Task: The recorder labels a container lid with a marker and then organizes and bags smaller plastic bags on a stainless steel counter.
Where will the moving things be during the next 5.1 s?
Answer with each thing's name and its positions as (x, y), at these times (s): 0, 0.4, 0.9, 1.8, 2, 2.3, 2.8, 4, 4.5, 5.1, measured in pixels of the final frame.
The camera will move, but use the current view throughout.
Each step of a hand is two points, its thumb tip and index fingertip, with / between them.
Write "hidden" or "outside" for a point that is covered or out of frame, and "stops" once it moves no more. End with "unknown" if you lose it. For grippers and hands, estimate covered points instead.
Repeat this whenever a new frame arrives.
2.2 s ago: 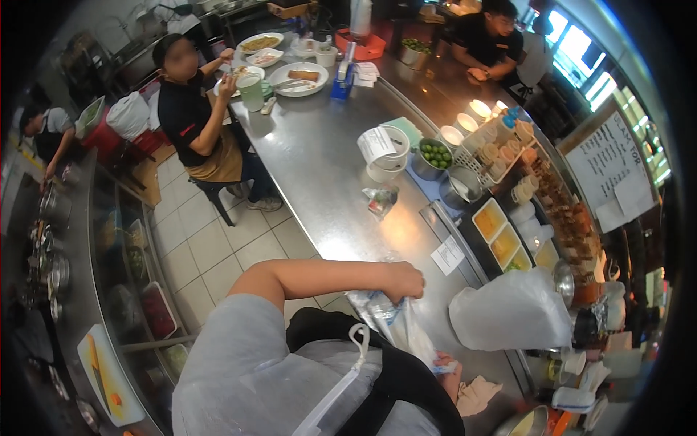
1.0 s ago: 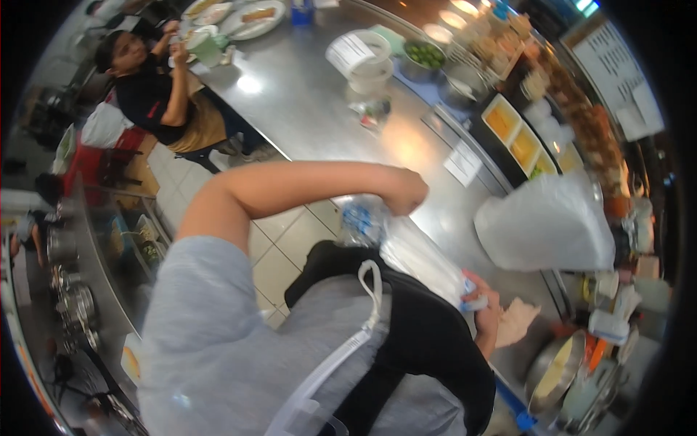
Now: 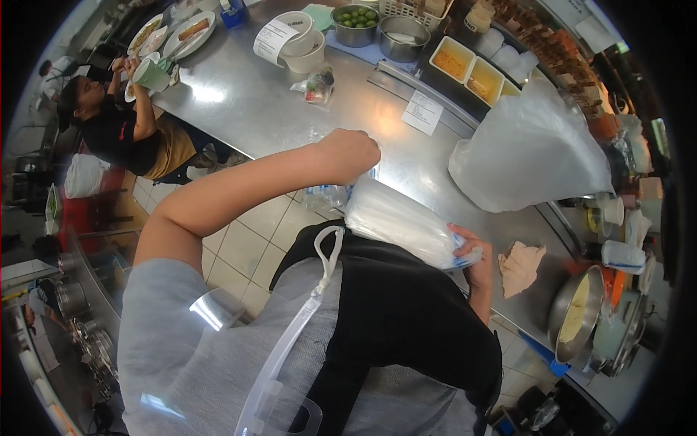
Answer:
pack of plastic bags with blue print: (401, 220) (409, 199) (414, 193) (398, 184) (401, 185) (419, 167) (403, 182) (419, 211) (421, 211) (416, 211)
left hand: (344, 164)/(358, 162) (368, 154)/(391, 151) (396, 144)/(409, 144) (339, 180)/(328, 168) (349, 172)/(347, 167) (374, 177)/(367, 154) (381, 186)/(383, 182) (390, 207)/(384, 177) (391, 198)/(386, 163) (401, 223)/(411, 188)
right hand: (457, 249)/(456, 256) (454, 217)/(453, 208) (449, 212)/(445, 203) (444, 210)/(448, 202) (441, 217)/(445, 207) (458, 220)/(453, 206) (449, 214)/(442, 205) (457, 225)/(465, 217) (464, 219)/(491, 209) (451, 228)/(460, 213)

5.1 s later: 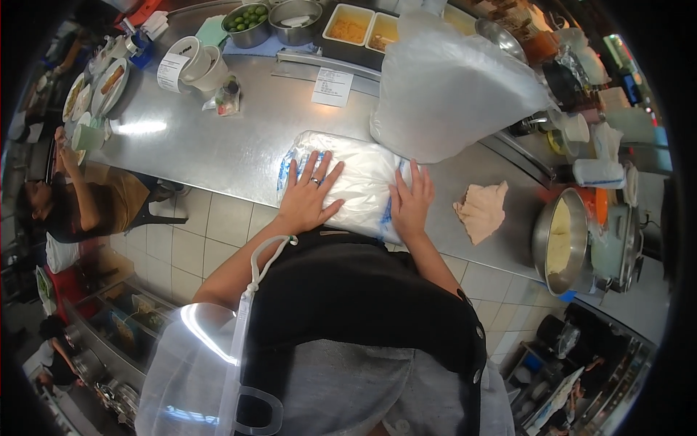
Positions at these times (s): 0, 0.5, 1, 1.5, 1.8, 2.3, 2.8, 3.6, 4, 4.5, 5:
clear plastic bag: hidden (373, 206) (379, 202) (367, 205) (375, 204) (352, 207) (347, 225) (390, 208) (395, 204) (412, 196) (416, 228)
left hand: (339, 199)/(338, 163) (336, 207)/(334, 198) (345, 198)/(346, 155) (326, 203)/(322, 165) (329, 216)/(333, 172) (329, 220)/(331, 164) (330, 226)/(346, 188) (405, 203)/(437, 150) (374, 195)/(408, 196) (353, 151)/(370, 157) (425, 204)/(424, 195)
right hand: (392, 189)/(397, 172) (381, 234)/(389, 201) (469, 198)/(480, 197) (395, 217)/(402, 203) (408, 199)/(409, 194) (382, 235)/(388, 231) (384, 266)/(400, 261) (425, 166)/(436, 176) (454, 202)/(463, 205) (468, 187)/(468, 196) (443, 204)/(448, 204)

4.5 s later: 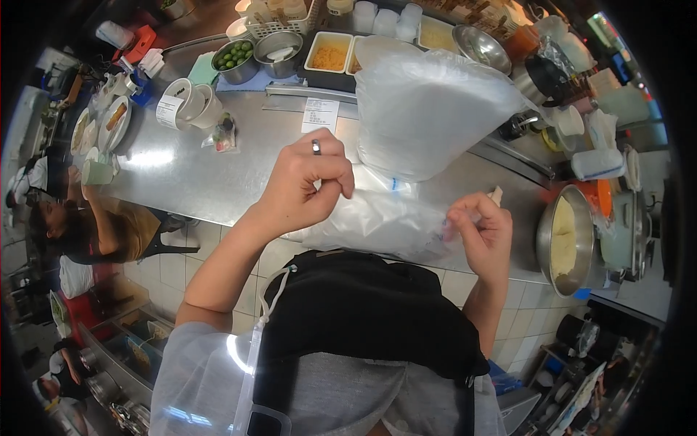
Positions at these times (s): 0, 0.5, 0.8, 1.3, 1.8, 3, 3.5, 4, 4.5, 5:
pack of plastic bags with blue print: (365, 196) (365, 196) (365, 196) (365, 196) (365, 196) (365, 196) (365, 196) (375, 215) (384, 212) (384, 212)
clear plastic bag: (387, 223) (438, 281) (422, 271) (367, 277) (349, 287) (432, 119) (415, 99) stops
left hand: (332, 184)/(348, 189) (407, 228)/(406, 219) (400, 207)/(399, 198) (403, 211)/(396, 206) (421, 222)/(414, 219) (376, 129)/(375, 130) (308, 159)/(302, 140) (347, 206)/(336, 178) (384, 222)/(381, 216) (375, 232)/(376, 219)
right hand: (450, 206)/(452, 215) (426, 226)/(431, 225) (451, 209)/(453, 216) (441, 207)/(445, 219) (435, 222)/(446, 222) (435, 139)/(432, 134) (430, 185)/(437, 175) (419, 211)/(424, 198) (479, 221)/(488, 216) (415, 251)/(422, 248)

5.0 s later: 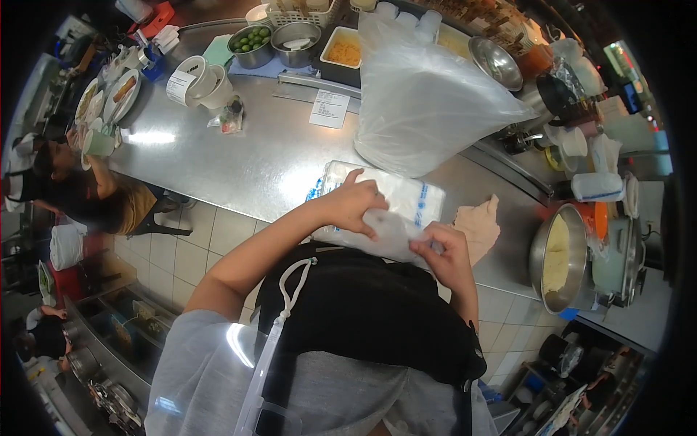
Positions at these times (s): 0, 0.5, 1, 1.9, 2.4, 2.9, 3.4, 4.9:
clear plastic bag: (390, 234) (414, 243) (453, 253) (403, 189) (411, 120) (416, 109) (416, 109) hidden
clear plastic bag: hidden hidden hidden hidden hidden hidden (396, 234) (392, 164)
left hand: (372, 229)/(374, 216) (387, 178)/(398, 178) (433, 213)/(433, 193) (367, 116)/(362, 131) (372, 118)/(370, 110) (374, 193)/(375, 189) (386, 217)/(390, 199) (360, 75)/(363, 82)
right hand: (410, 250)/(418, 248) (464, 223)/(472, 230) (438, 176)/(441, 192) (476, 198)/(469, 204) (429, 157)/(431, 155) (407, 228)/(405, 224) (435, 224)/(435, 228) (488, 89)/(477, 87)

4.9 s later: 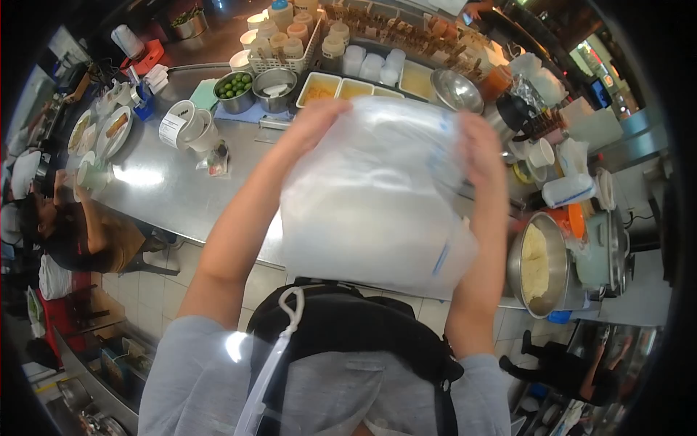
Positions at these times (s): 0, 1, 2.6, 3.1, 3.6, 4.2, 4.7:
clear plastic bag: (376, 196) (402, 151) (402, 151) hidden hidden hidden hidden
clear plastic bag: hidden hidden (391, 300) (405, 173) (405, 159) (408, 152) (408, 152)
left hand: (348, 116)/(350, 123) (351, 242)/(359, 217) (358, 281)/(349, 284) (389, 110)/(386, 112) (358, 174)/(353, 166) (356, 241)/(362, 215) (382, 258)/(387, 250)
right hand: (462, 124)/(453, 123) (396, 255)/(394, 248) (509, 316)/(497, 307) (483, 137)/(477, 134) (428, 191)/(432, 186) (404, 241)/(402, 230) (439, 243)/(445, 241)

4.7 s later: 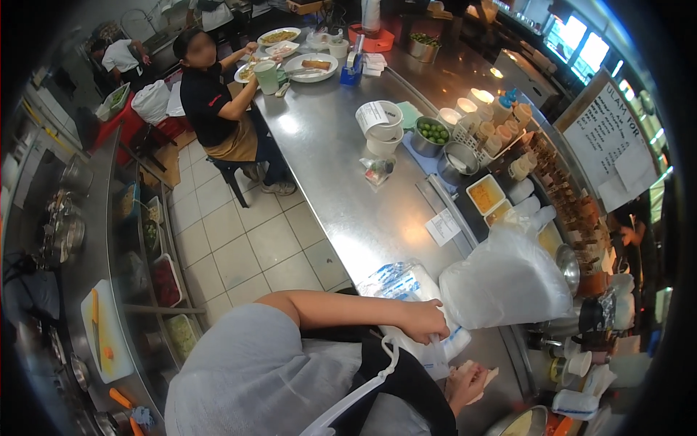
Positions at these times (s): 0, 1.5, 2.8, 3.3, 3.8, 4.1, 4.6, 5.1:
clear plastic bag: (436, 354) (423, 339) (431, 362) (465, 375) (494, 310) (497, 279) (486, 277) (496, 282)
left hand: (425, 343)/(434, 340) (422, 315)/(425, 308) (431, 369)/(437, 362) (455, 348)/(442, 338) (524, 252)/(514, 250) (466, 265)/(460, 266) (475, 262)/(477, 253) (409, 306)/(425, 289)
right hand: (465, 365)/(470, 367) (442, 363)/(450, 367) (447, 362)/(442, 370) outside/(502, 431) (557, 324)/(555, 330) (510, 302)/(505, 294) (488, 305)/(484, 306) (450, 343)/(457, 340)

